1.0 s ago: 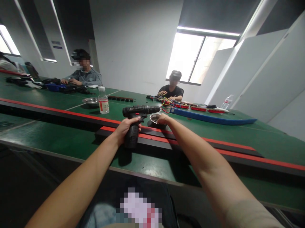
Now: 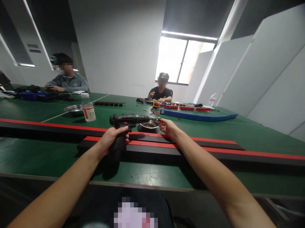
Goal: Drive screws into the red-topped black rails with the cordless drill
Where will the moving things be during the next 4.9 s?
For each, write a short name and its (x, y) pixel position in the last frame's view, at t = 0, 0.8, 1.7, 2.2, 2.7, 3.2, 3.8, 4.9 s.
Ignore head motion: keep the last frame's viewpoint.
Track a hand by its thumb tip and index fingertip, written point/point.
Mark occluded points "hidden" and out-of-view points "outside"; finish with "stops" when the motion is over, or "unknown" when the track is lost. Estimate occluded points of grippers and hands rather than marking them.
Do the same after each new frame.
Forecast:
black cordless drill: (121, 130) (121, 132) (121, 133) (121, 133) (121, 133) (121, 132) (121, 132) (135, 102)
small metal screw: (158, 119) (159, 119) (159, 119) (159, 119) (159, 119) (159, 119) (158, 118) (149, 136)
left hand: (129, 129)/(128, 132) (130, 129)/(128, 133) (129, 130)/(128, 133) (129, 129)/(128, 134) (129, 129)/(129, 133) (129, 129)/(128, 133) (130, 129)/(129, 134) (133, 113)/(128, 106)

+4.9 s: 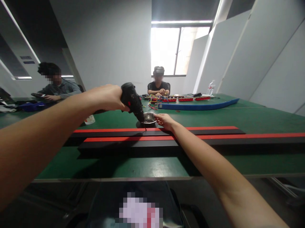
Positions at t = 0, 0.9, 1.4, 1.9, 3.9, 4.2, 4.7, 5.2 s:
black cordless drill: (128, 99) (141, 96) (121, 108) hidden (124, 124) stops
long red-topped black rail: (87, 134) (87, 134) (87, 134) (65, 134) (63, 137) stops
small metal screw: hidden hidden hidden hidden hidden hidden (152, 115) (161, 111)
left hand: (127, 110)/(122, 104) (144, 106)/(134, 98) (124, 120)/(127, 117) unknown
right hand: (152, 115)/(154, 116) (151, 115)/(155, 119) (173, 120)/(176, 122) (180, 123)/(181, 125) (144, 120)/(147, 120) (144, 116)/(148, 120) (148, 118)/(151, 120) (161, 111)/(161, 115)

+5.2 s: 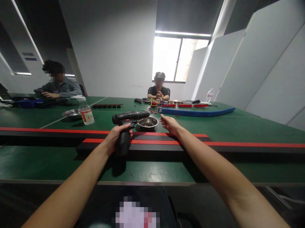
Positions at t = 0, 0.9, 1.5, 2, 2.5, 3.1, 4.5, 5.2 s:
black cordless drill: (124, 128) (127, 129) (127, 129) (116, 116) (130, 107) (145, 98) (105, 120) (113, 125)
long red-topped black rail: (71, 136) (71, 136) (71, 136) (71, 136) (71, 136) (71, 136) (42, 134) (73, 135)
small metal screw: (161, 115) (162, 115) (161, 116) (156, 121) (153, 127) (147, 136) hidden hidden
left hand: (132, 125)/(131, 129) (134, 127)/(133, 132) (135, 127)/(134, 133) (127, 119)/(122, 124) unknown
right hand: (161, 115)/(161, 119) (161, 115)/(163, 120) (159, 115)/(163, 121) (154, 120)/(158, 125) (154, 122)/(157, 125) (153, 123)/(157, 126) (171, 127)/(172, 131) (166, 128)/(167, 133)

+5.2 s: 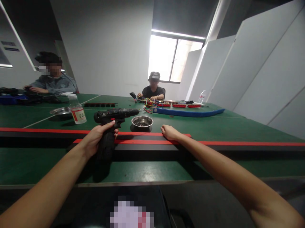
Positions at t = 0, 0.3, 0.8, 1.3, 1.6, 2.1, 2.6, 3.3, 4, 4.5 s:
black cordless drill: (106, 125) (109, 127) (109, 126) (110, 127) (111, 127) (111, 128) (113, 132) (113, 132) (113, 132) (107, 123)
long red-topped black rail: (62, 136) (56, 136) stops
right hand: (161, 128)/(162, 133) (148, 130)/(149, 126) (142, 119)/(144, 116) unknown

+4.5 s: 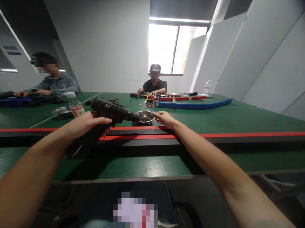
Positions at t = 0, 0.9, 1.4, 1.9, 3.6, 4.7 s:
black cordless drill: (104, 120) (127, 96) (142, 91) (141, 92) (101, 121) (121, 124)
small metal screw: (153, 113) (150, 128) (150, 131) (150, 132) hidden hidden
left hand: (112, 122)/(109, 127) (132, 105)/(123, 102) (138, 103)/(134, 92) (138, 103)/(135, 93) (110, 120)/(110, 123) (127, 125)/(124, 125)

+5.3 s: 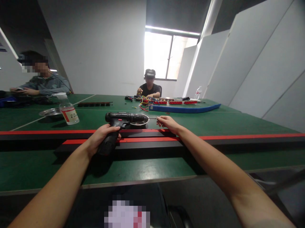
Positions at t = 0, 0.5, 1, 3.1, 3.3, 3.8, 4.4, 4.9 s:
black cordless drill: (116, 127) (116, 128) (127, 114) (157, 109) (136, 118) (88, 125) (88, 127) (91, 128)
small metal screw: (157, 118) (156, 119) (166, 120) (167, 132) (165, 130) hidden hidden hidden
left hand: (121, 129)/(119, 128) (122, 129)/(118, 128) (135, 123)/(132, 117) (153, 123)/(154, 119) (142, 127)/(138, 128) (96, 127)/(95, 130) (98, 128)/(98, 134) (101, 129)/(101, 133)
right hand: (156, 118)/(158, 123) (156, 118)/(157, 123) (166, 114)/(165, 118) (158, 124)/(161, 125) (157, 125)/(160, 128) (142, 118)/(145, 119) (136, 125)/(134, 123) (137, 121)/(139, 120)

